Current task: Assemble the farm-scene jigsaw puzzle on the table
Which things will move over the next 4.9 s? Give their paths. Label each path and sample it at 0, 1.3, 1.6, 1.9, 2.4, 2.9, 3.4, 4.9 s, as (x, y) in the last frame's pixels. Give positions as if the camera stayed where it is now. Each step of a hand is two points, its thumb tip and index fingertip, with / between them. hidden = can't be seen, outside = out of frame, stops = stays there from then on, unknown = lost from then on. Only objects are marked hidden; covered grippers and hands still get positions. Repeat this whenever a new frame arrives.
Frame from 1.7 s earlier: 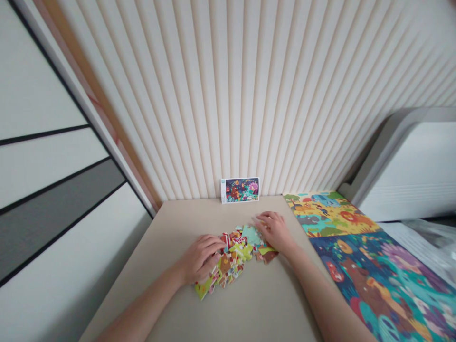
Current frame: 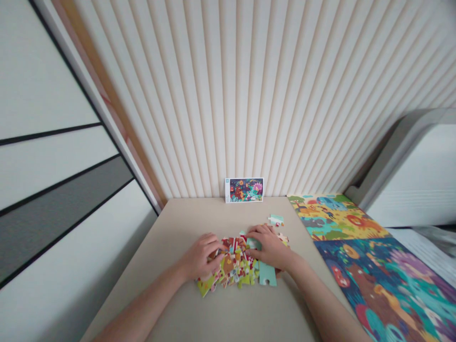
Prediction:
folded puzzle picture leaflet: (244, 190) (239, 192) (230, 200) (235, 220) (225, 228) (237, 220) (243, 218) (239, 213)
left hand: (222, 255)/(226, 253) (224, 246)/(228, 231) (213, 218)/(210, 205) (218, 221)/(213, 203) (209, 212)/(208, 203) (204, 221)/(217, 210) (222, 247)/(223, 210) (218, 224)/(218, 209)
right hand: (247, 253)/(245, 239) (254, 198)/(257, 196) (253, 206)/(254, 213) (259, 220)/(266, 231) (256, 229)/(251, 232) (263, 217)/(266, 227) (270, 216)/(267, 204) (259, 221)/(259, 228)

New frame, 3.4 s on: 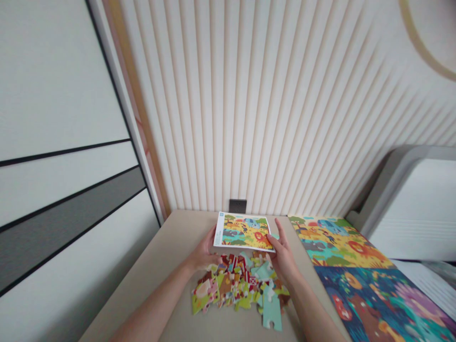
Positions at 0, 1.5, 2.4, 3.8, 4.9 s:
folded puzzle picture leaflet: (244, 233) (240, 228) (231, 234) (244, 211) (245, 210)
left hand: (222, 262)/(224, 224) (220, 238)/(220, 223) (216, 235)/(215, 227) (218, 231)/(220, 228) (218, 231)/(222, 233)
right hand: (269, 233)/(268, 222) (259, 239)/(259, 246) (256, 243)/(250, 241) (262, 218)/(261, 221) (262, 215)/(264, 211)

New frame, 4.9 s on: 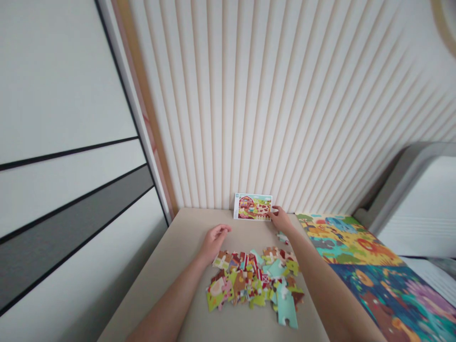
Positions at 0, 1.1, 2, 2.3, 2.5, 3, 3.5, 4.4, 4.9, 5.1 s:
brown puzzle piece with white fence: (222, 260) (222, 256) (231, 248) (233, 251) (234, 248) (234, 241) (237, 247) (239, 254) (276, 232) (288, 234)
brown puzzle piece with white fence: hidden hidden (241, 251) (246, 257) (254, 245) (258, 240) (253, 244) (250, 249) (281, 230) (292, 233)
left hand: (228, 229)/(231, 230) (224, 266)/(225, 250) (234, 251)/(234, 244) (236, 255)/(238, 248) (233, 249)/(233, 237) (235, 252)/(233, 232) (236, 258)/(236, 240) (239, 265)/(241, 244) (234, 261)/(240, 251) (236, 268)/(242, 262)
right hand: (269, 212)/(271, 208) (272, 253)/(271, 246) (257, 260)/(252, 250) (254, 263)/(252, 265) (261, 250)/(259, 253) (265, 247)/(263, 245) (264, 249)/(262, 236) (259, 254)/(258, 244) (283, 236)/(283, 231) (296, 235)/(298, 229)

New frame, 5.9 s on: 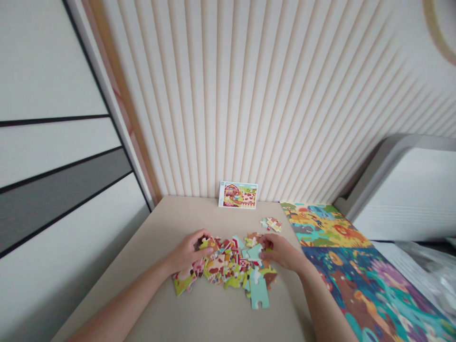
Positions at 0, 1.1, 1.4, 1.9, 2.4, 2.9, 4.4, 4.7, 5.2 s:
pale blue puzzle piece with red tip: (253, 253) (273, 219) (272, 220) (269, 226) (269, 227) (269, 227) (269, 227) hidden hidden
green and brown puzzle piece: (207, 245) (207, 242) (207, 243) (207, 235) (209, 233) (211, 235) (220, 232) stops
cow-spotted puzzle piece: hidden hidden hidden hidden (223, 242) (238, 227) (246, 221) (272, 225) (273, 224)
left hand: (213, 249)/(212, 244) (212, 242)/(211, 241) (213, 243)/(211, 242) (211, 234)/(210, 233) (212, 231)/(208, 227) (213, 233)/(213, 229) stops
right hand: (262, 256)/(263, 250) (278, 221)/(279, 221) (277, 220)/(277, 223) (274, 223)/(273, 223) (226, 253)/(229, 261) (242, 237)/(241, 245) (255, 227)/(254, 234) (280, 219)/(278, 228) (266, 236)/(265, 235)

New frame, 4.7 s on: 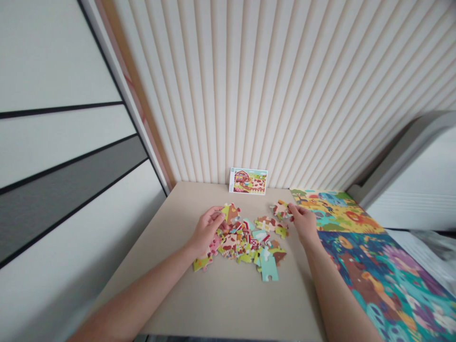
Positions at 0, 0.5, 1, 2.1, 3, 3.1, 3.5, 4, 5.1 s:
brown and cream puzzle piece: (265, 223) (265, 223) (263, 223) (280, 206) stops
lime green and pink puzzle piece: (281, 230) (281, 230) (281, 230) (281, 230) (275, 222) (271, 213) (245, 220) (237, 220) hidden
pink puzzle piece with brown patch: hidden hidden hidden (270, 225) (270, 225) (270, 225) (269, 225) (269, 224) (243, 226)
left hand: (226, 214)/(227, 211) (226, 215)/(226, 211) (226, 216)/(227, 212) (227, 217)/(227, 212) (228, 218)/(227, 212) (228, 219)/(227, 212) (233, 225)/(233, 215) (233, 224)/(233, 218) (235, 229)/(236, 221)
right hand: (290, 203)/(288, 213) (275, 219)/(275, 218) (268, 224)/(269, 225) (286, 207)/(285, 206) (279, 214)/(280, 212) (276, 213)/(274, 206) (254, 225)/(254, 220) (275, 221)/(275, 222) (249, 227)/(251, 230)

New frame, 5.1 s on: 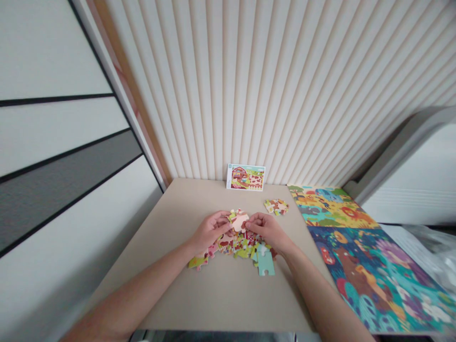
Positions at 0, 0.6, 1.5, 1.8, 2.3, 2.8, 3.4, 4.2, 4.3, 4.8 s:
pink puzzle piece with brown patch: (240, 222) (234, 214) (232, 212) (231, 211) (232, 210) (231, 210) (232, 212) hidden hidden hidden
pale blue puzzle piece with red stripe: hidden (256, 231) (290, 194) (287, 194) (276, 206) stops
red barn roof puzzle piece: hidden hidden (244, 224) (244, 224) (244, 224) (246, 225) (243, 223) (233, 215) stops
large mint blue puzzle piece: (265, 261) (265, 261) (265, 261) (265, 261) (265, 261) (265, 261) (265, 261) (266, 262) (265, 257) (264, 251)
left hand: (232, 226)/(233, 217) (227, 216)/(227, 206) (226, 214)/(224, 204) (225, 214)/(223, 204) (224, 214)/(223, 203) (224, 213)/(223, 202) (231, 223)/(233, 220) (228, 218)/(227, 215) stops
right hand: (247, 224)/(249, 226) (264, 236)/(261, 229) (295, 196)/(296, 193) (292, 197)/(294, 195) (266, 213)/(263, 211) (253, 225)/(251, 221) (251, 223)/(249, 218) (264, 255)/(262, 248) (263, 249)/(262, 244) (266, 249)/(263, 244)

